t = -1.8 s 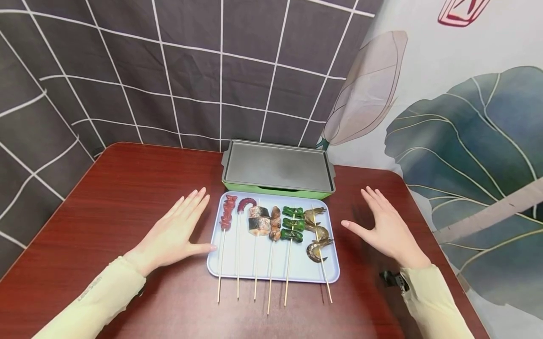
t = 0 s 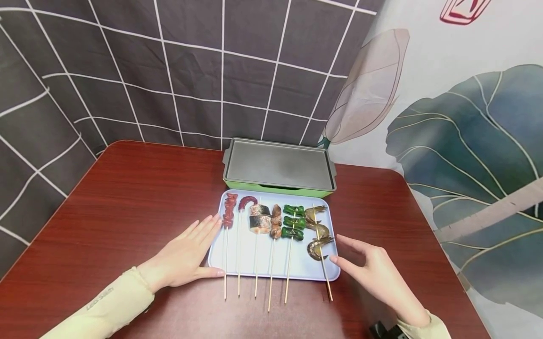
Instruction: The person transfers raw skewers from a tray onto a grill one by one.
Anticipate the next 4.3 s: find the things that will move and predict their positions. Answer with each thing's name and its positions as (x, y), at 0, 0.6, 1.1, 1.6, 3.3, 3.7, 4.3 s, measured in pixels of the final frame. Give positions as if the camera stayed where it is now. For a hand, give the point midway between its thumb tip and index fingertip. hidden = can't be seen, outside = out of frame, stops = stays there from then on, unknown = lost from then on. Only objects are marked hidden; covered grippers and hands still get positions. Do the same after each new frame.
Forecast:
shrimp skewer: (319, 234) (319, 234) (319, 234) (322, 235) (330, 226) (332, 202) (329, 168)
right hand: (338, 248) (331, 265) (327, 265) (334, 266) (351, 263) (353, 241) (339, 196)

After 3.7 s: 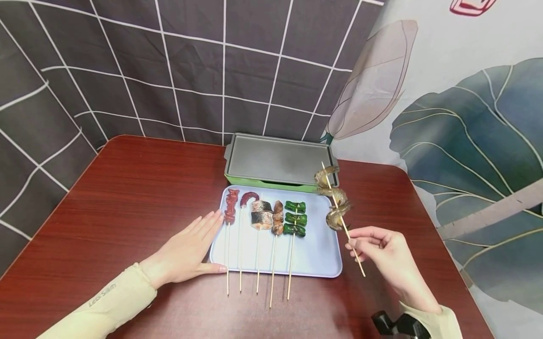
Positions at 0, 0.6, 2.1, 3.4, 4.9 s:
shrimp skewer: (335, 200) (332, 165) (321, 166) stops
right hand: (355, 239) (342, 193) (338, 197) (300, 256) (307, 258)

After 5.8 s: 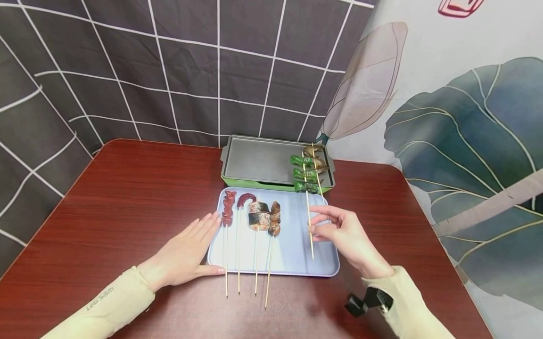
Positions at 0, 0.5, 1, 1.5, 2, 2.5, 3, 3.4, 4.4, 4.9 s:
green pepper skewer: (305, 181) (304, 160) (298, 163) stops
right hand: (313, 221) (310, 188) (304, 187) (303, 187) (302, 186) (303, 184) (308, 193) (307, 210) (283, 251) (276, 256)

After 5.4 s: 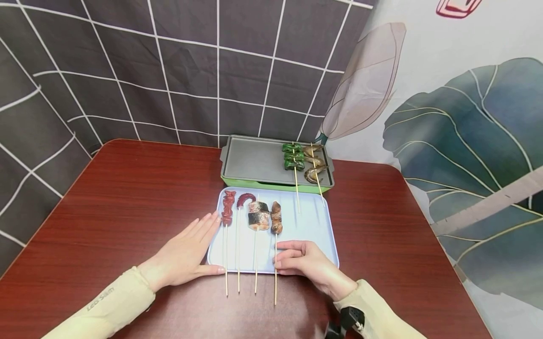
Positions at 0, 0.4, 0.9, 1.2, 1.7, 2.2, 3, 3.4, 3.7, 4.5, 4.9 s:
brown meat skewer: (277, 227) (279, 227) (280, 227) (281, 226) (281, 222) (282, 216) (283, 175) (281, 160) stops
right hand: (279, 257) (284, 259) (288, 261) (290, 261) (292, 258) (293, 255) (291, 210) (286, 185) (283, 179) (284, 177) (288, 175)

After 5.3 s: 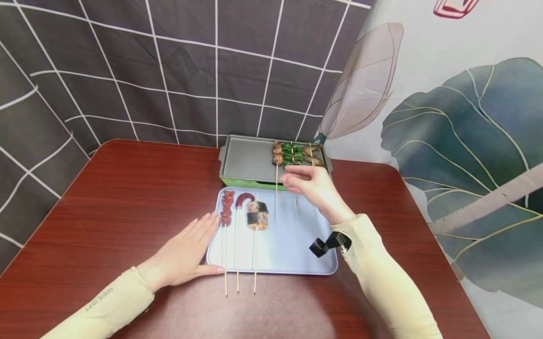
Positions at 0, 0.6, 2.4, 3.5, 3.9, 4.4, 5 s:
right hand: (288, 173) (289, 183) (265, 249) (260, 253) (264, 253) (266, 254) (268, 256)

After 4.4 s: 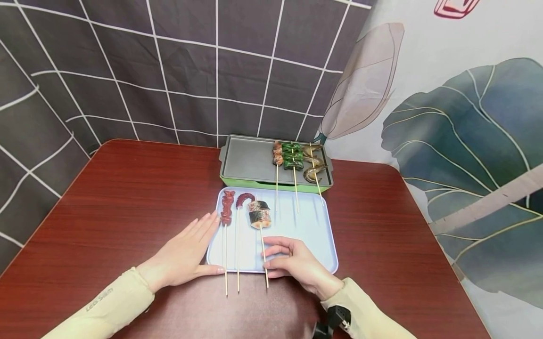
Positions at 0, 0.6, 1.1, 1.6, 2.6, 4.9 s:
silver-skinned fish skewer: (260, 220) (260, 222) (257, 221) (254, 216) (260, 164) (263, 160)
right hand: (266, 254) (268, 256) (267, 257) (266, 257) (268, 202) (269, 195)

